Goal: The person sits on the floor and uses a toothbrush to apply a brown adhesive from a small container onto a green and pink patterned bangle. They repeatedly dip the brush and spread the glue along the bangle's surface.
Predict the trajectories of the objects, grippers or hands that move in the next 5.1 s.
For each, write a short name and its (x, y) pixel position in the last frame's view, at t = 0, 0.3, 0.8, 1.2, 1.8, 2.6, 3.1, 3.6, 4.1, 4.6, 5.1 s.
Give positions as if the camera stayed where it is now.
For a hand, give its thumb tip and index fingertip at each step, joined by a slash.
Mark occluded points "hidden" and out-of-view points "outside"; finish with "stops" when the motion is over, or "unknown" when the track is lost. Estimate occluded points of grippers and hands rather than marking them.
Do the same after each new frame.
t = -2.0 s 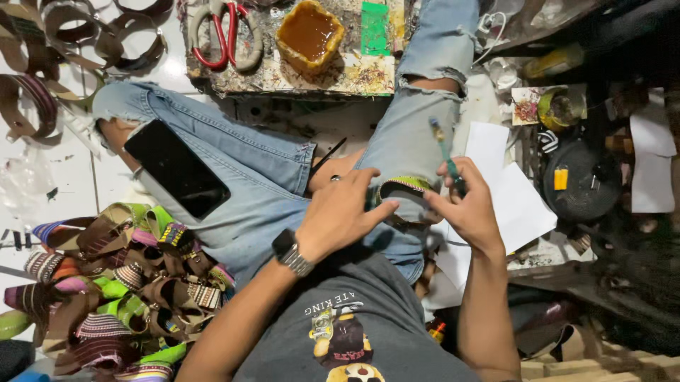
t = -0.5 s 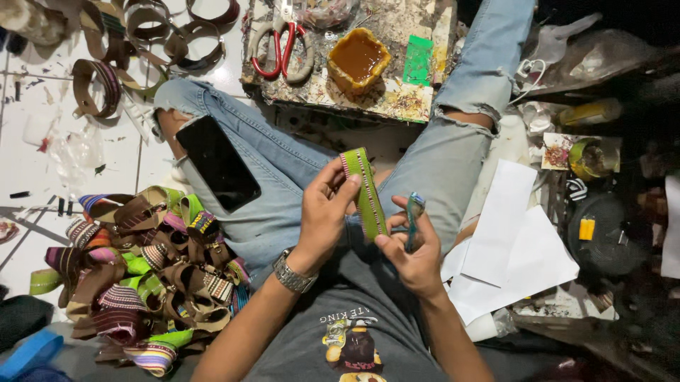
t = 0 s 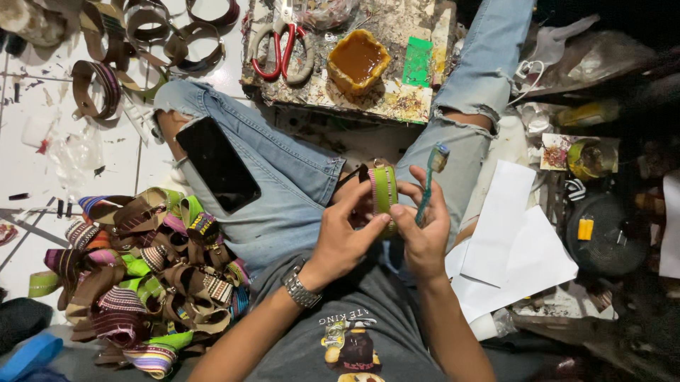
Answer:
teal toothbrush: (429, 183) (434, 187) (421, 183) (441, 153) (448, 145) (434, 161) (430, 120) (393, 80) (377, 65) (403, 86) (399, 105)
green and pink patterned bangle: (384, 194) (381, 200) (371, 207) (351, 188) (330, 172) (324, 173) (321, 173) (318, 174) (318, 173) (315, 171) (321, 156)
left hand: (389, 217)/(381, 183) (379, 216)/(376, 188) (378, 203)/(369, 181) (350, 188)/(340, 164) (336, 179)/(317, 148) (330, 179)/(310, 150) (328, 179)/(306, 148) (324, 178)/(300, 146) (317, 176)/(301, 150) (314, 174)/(295, 141) (319, 157)/(300, 124)
right hand: (389, 206)/(413, 166) (385, 208)/(415, 169) (391, 192)/(413, 165) (404, 178)/(442, 140) (417, 168)/(426, 149) (445, 178)/(488, 149) (434, 137)/(432, 129) (401, 105)/(397, 82) (393, 83)/(380, 62) (422, 107)/(410, 90) (411, 128)/(406, 108)

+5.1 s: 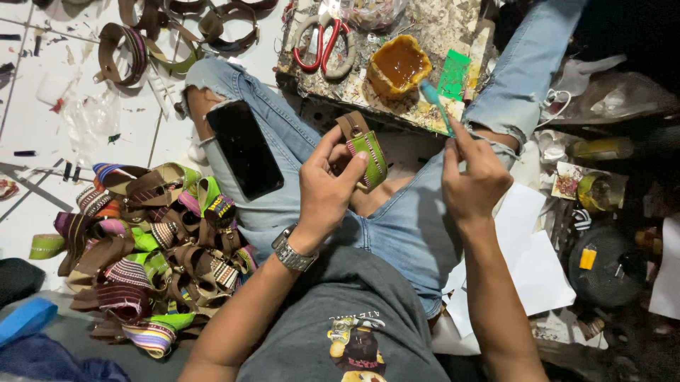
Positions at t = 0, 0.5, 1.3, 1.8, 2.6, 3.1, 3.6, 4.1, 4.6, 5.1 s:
teal toothbrush: (444, 115) (436, 185) (439, 196) (451, 189) (441, 216) (439, 225) (444, 222) (457, 189) (448, 193) (447, 213)
green and pink patterned bangle: (363, 154) (386, 184) (386, 173) (391, 184) (383, 176) (380, 175) (374, 172) (389, 193) stops
left hand: (362, 154)/(347, 120) (388, 178)/(382, 141) (390, 180)/(381, 135) (399, 187)/(390, 141) (389, 176)/(379, 133) (388, 171)/(378, 129) (376, 162)/(368, 127) (393, 190)/(392, 150) (391, 187)/(392, 147) (389, 183)/(388, 142)
right hand: (452, 139)/(452, 118) (438, 194)/(434, 178) (441, 205)/(438, 190) (457, 199)/(452, 181) (445, 224)/(443, 208) (441, 231)/(440, 217) (447, 229)/(447, 216) (462, 198)/(463, 186) (458, 202)/(453, 191) (454, 218)/(448, 207)

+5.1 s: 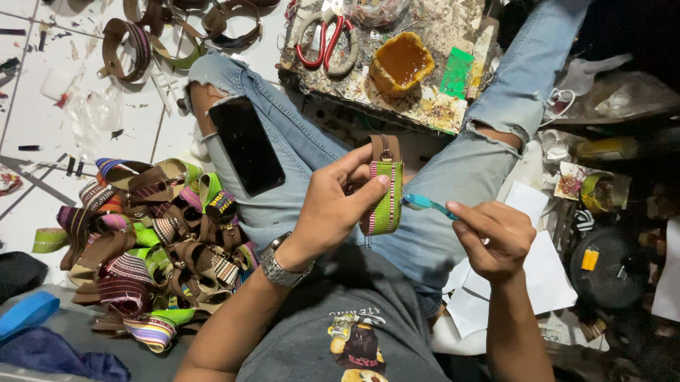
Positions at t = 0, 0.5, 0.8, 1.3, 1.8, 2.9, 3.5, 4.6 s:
teal toothbrush: (446, 211) (446, 213) (446, 213) (435, 218) (456, 191) (448, 227) (451, 213) (440, 214)
green and pink patterned bangle: (385, 188) (384, 188) (384, 188) (380, 185) (388, 191) (384, 187) (383, 169) (384, 178)
right hand: (454, 217)/(447, 205) (454, 218)/(449, 208) (453, 218)/(450, 207) (438, 227)/(434, 213) (462, 198)/(464, 187) (456, 230)/(449, 221) (456, 222)/(452, 207) (447, 219)/(444, 208)

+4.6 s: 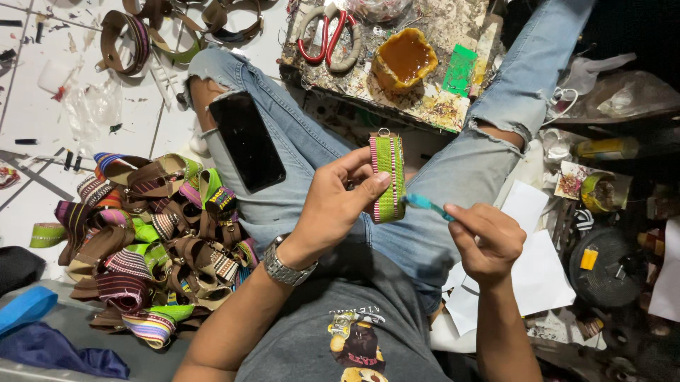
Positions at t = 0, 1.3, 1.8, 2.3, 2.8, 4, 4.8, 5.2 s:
teal toothbrush: (442, 212) (452, 210) (447, 226) (434, 220) (463, 193) (454, 225) (444, 213) (454, 207)
left hand: (386, 174)/(388, 147) (389, 180)/(391, 150) (385, 174)/(387, 145) (383, 171)/(386, 145) (391, 185)/(394, 157) (380, 176)/(380, 138) (396, 181)/(385, 128) (387, 184)/(379, 130)
right hand: (449, 218)/(447, 207) (461, 214)/(457, 203) (457, 228)/(451, 221) (444, 228)/(436, 215) (469, 201)/(468, 187) (462, 228)/(456, 219) (452, 219)/(446, 206) (460, 212)/(456, 200)

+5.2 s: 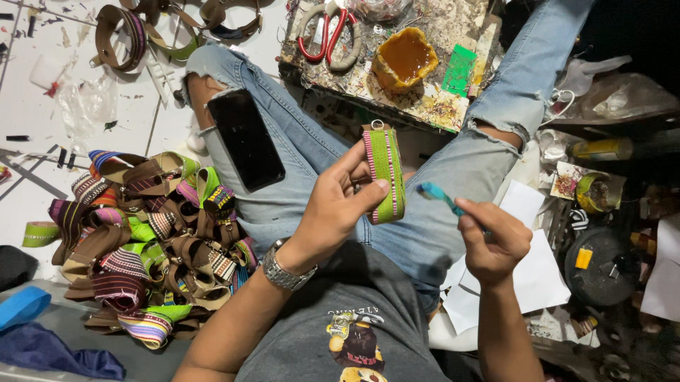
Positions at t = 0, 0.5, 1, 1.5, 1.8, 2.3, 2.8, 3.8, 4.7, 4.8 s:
teal toothbrush: (455, 207) (457, 176) (450, 211) (447, 201) (439, 211) (443, 227) (469, 194) (435, 72) (449, 148) (444, 169)
green and pink patterned bangle: (384, 174) (392, 182) (388, 177) (385, 173) (380, 168) (373, 167) (379, 173) (373, 178) stops
left hand: (390, 184)/(381, 130) (391, 198)/(395, 140) (387, 191)/(390, 132) (390, 185)/(379, 130) (386, 180)/(370, 126) (379, 174)/(365, 126) (386, 186)/(372, 134) (377, 180)/(373, 142) (367, 169)/(364, 131) (370, 174)/(369, 135)
right hand: (461, 212)/(457, 200) (466, 182)/(463, 171) (460, 216)/(455, 204) (459, 208)/(451, 196) (454, 217)/(444, 207) (453, 230)/(450, 221) (431, 216)/(436, 186) (445, 81)/(438, 70) (455, 159)/(452, 145) (450, 177)/(447, 166)

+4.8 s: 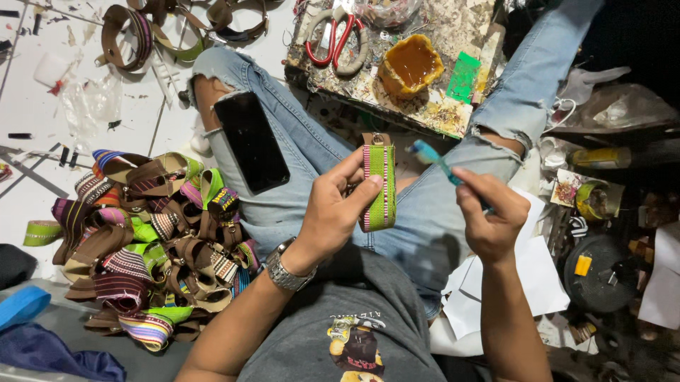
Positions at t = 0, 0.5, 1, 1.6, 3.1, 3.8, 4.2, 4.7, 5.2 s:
teal toothbrush: (450, 175) (444, 182) (452, 173) (450, 177) (449, 204) (450, 210) stops
left hand: (379, 179)/(378, 140) (382, 184)/(385, 145) (385, 187)/(388, 148) (386, 187)/(390, 148) (384, 184)/(386, 144) (387, 184)/(395, 154) (384, 182)/(393, 155) (383, 179)/(389, 148) (382, 178)/(387, 144)
right hand: (457, 183)/(454, 172) (457, 189)/(450, 179) (464, 181)/(458, 171) (463, 185)/(457, 175) (464, 207)/(455, 200) (472, 212)/(464, 208) (468, 216)/(460, 208) stops

